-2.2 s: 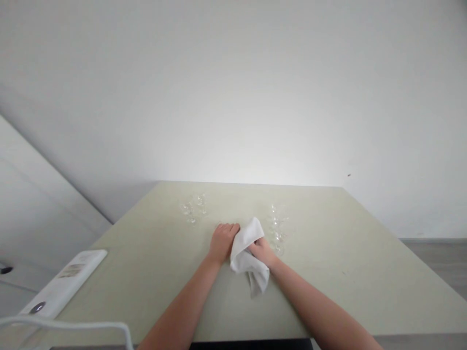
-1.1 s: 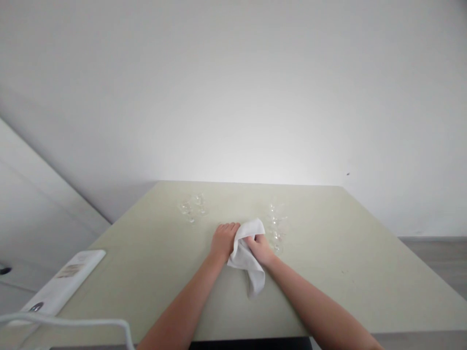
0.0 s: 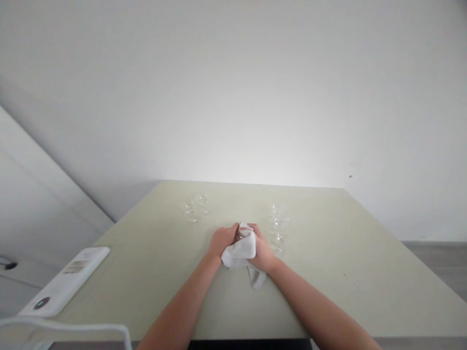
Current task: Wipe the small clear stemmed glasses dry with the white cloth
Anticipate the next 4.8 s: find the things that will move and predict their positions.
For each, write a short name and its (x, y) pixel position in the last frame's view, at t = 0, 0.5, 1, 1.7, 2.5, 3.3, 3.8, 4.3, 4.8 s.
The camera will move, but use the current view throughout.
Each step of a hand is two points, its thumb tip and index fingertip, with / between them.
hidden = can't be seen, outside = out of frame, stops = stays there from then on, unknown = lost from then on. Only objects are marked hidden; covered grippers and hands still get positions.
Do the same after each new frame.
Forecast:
white cloth: (244, 252) (251, 263) (254, 264) stops
small clear stemmed glass: (241, 234) (244, 238) stops
right hand: (243, 251)/(239, 233) (247, 244)/(247, 244) (244, 244)/(248, 248) stops

